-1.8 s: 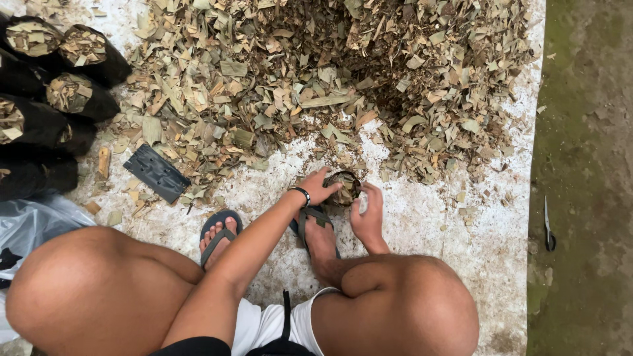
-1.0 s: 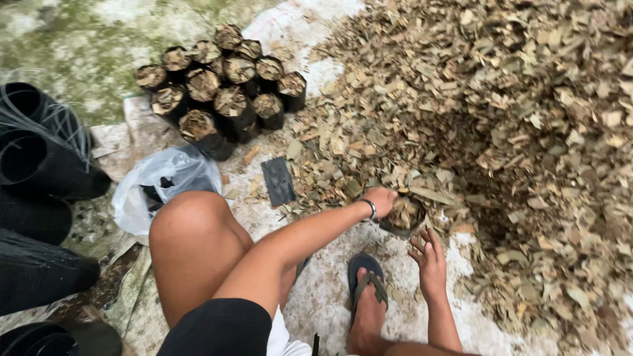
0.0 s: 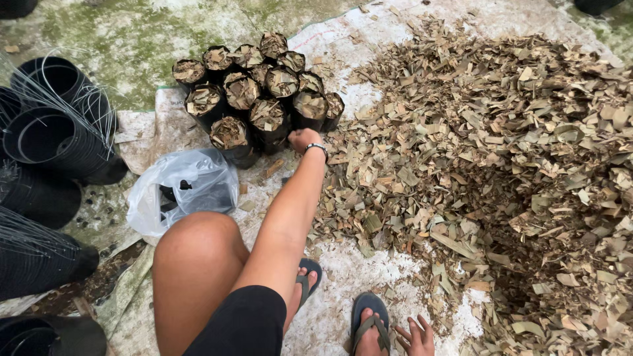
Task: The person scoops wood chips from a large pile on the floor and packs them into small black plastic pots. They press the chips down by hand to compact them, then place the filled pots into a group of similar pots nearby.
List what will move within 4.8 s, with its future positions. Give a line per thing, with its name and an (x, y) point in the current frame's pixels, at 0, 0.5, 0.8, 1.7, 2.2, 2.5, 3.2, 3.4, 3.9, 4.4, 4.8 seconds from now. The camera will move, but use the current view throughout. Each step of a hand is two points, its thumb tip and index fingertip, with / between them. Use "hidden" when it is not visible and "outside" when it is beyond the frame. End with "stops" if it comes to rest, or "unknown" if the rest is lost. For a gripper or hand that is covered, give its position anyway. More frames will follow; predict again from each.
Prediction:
black plastic pot filled with wood chips: (310, 110) (307, 114) (301, 116) (294, 117) (298, 119) (292, 115) stops
left hand: (299, 132)/(295, 131) (327, 124)/(289, 139) (317, 122)/(283, 131) (312, 123)/(287, 138) (316, 132)/(288, 139) (332, 156)/(326, 159) (296, 190)/(299, 177) (318, 160)/(331, 153) (308, 121)/(306, 117) (307, 122)/(306, 122) (304, 127)/(307, 127)
right hand: (413, 316)/(421, 309) (408, 322)/(417, 314) (404, 319)/(414, 313) (402, 325)/(413, 317) (401, 324)/(411, 316) (400, 325)/(410, 315) (396, 324)/(404, 312) (393, 323)/(401, 311) (388, 322)/(395, 311) stops

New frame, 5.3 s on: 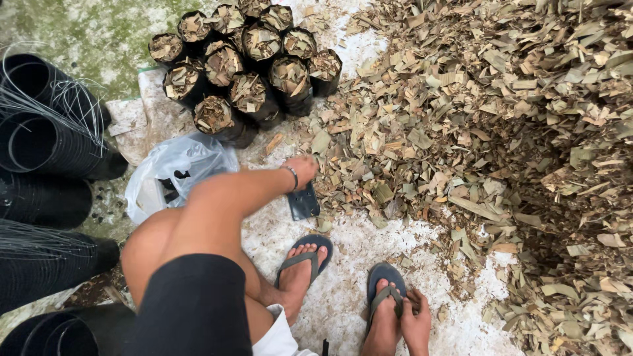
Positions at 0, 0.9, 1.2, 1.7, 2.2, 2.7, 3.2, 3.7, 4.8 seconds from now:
stack of flat black plastic bags: (303, 198) (379, 271) (348, 273) (357, 285) (363, 293) (374, 295) stops
empty black plastic bag pot: hidden hidden hidden hidden (370, 295) (414, 282) (489, 285) (484, 267) (487, 291)
left hand: (302, 189)/(313, 170) (371, 262)/(382, 244) (346, 259)/(357, 251) (357, 265)/(362, 260) (362, 273)/(366, 270) (408, 256)/(407, 253) (459, 251)/(454, 246) (485, 286)/(474, 275) (483, 293)/(481, 281)
right hand: (407, 299)/(414, 288) (414, 301)/(412, 286) (403, 316)/(406, 303) (398, 326)/(402, 315) (390, 325)/(401, 308) (429, 301)/(428, 297) (527, 309)/(526, 320) (504, 284)/(508, 295) (492, 291)/(493, 301)

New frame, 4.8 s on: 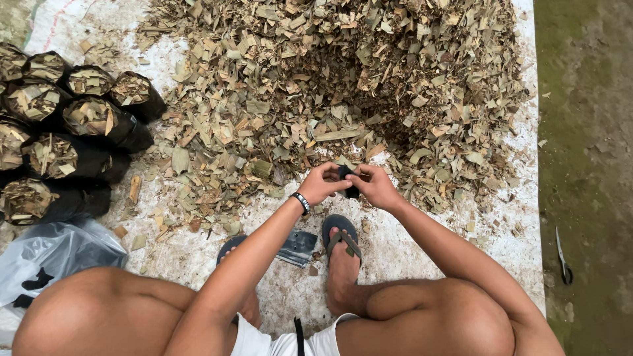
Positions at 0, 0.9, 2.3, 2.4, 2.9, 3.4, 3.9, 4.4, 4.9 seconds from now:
left hand: (346, 184)/(342, 176) (323, 181)/(320, 175) (335, 182)/(340, 170) (326, 177)/(332, 164) (324, 174)/(329, 166) (344, 188)/(329, 171) (334, 187)/(347, 180) (328, 188)/(333, 185) (327, 188)/(336, 173)
right hand: (350, 178)/(355, 184) (366, 190)/(367, 184) (356, 187)/(362, 173) (355, 190)/(362, 170) (353, 193)/(352, 191) (353, 186)/(360, 173) (363, 190)/(354, 183) (358, 208)/(344, 200) (353, 194)/(353, 180)

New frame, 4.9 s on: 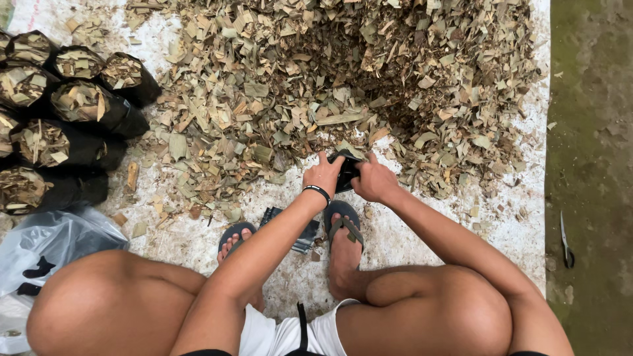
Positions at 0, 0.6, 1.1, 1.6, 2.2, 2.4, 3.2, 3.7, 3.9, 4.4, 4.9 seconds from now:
empty black plastic bag pot: (347, 171) (346, 170) (343, 175) (341, 175) (343, 173) (338, 170) (333, 186) (323, 200) (293, 209) (229, 181) (199, 149)
left hand: (330, 174)/(339, 159) (330, 175)/(342, 158) (332, 175)/(332, 175) (326, 174)/(329, 173) (328, 176)/(333, 162) (321, 168)/(328, 152) (314, 191)/(324, 176) (313, 190)/(323, 186) (281, 193)/(289, 192) (208, 178)/(225, 167) (178, 151)/(180, 142)
right hand: (356, 180)/(357, 166) (356, 187)/(347, 187) (360, 185)/(345, 179) (359, 183)/(349, 171) (351, 185)/(350, 170) (347, 201)/(345, 185) (372, 164)/(383, 146) (294, 154)/(280, 137) (248, 178)/(221, 176) (270, 172)/(258, 170) (316, 149)/(307, 132)

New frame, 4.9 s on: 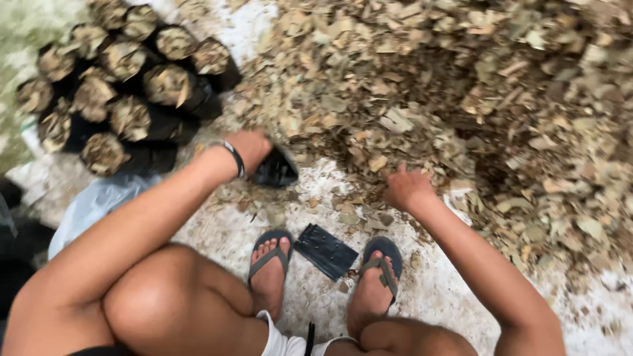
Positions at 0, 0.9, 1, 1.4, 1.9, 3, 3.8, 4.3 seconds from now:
empty black plastic bag pot: (274, 165) (219, 141) (232, 141) (267, 135) (281, 154) (362, 205) (359, 192) (370, 194)
handful of wood chips: hidden hidden hidden hidden hidden hidden (404, 129) (422, 148)
left hand: (255, 163)/(259, 154) (188, 145)/(195, 131) (199, 142)/(205, 129) (235, 133)/(243, 121) (251, 150)/(264, 136) (339, 198)/(363, 189) (341, 192)/(357, 182) (350, 200)/(368, 181)
right hand: (388, 195)/(384, 173) (303, 193)/(304, 193) (347, 184)/(348, 176) (319, 214)/(319, 191) (393, 185)/(396, 172) (528, 191)/(521, 189) (380, 181)/(391, 142) (420, 162)/(426, 149)

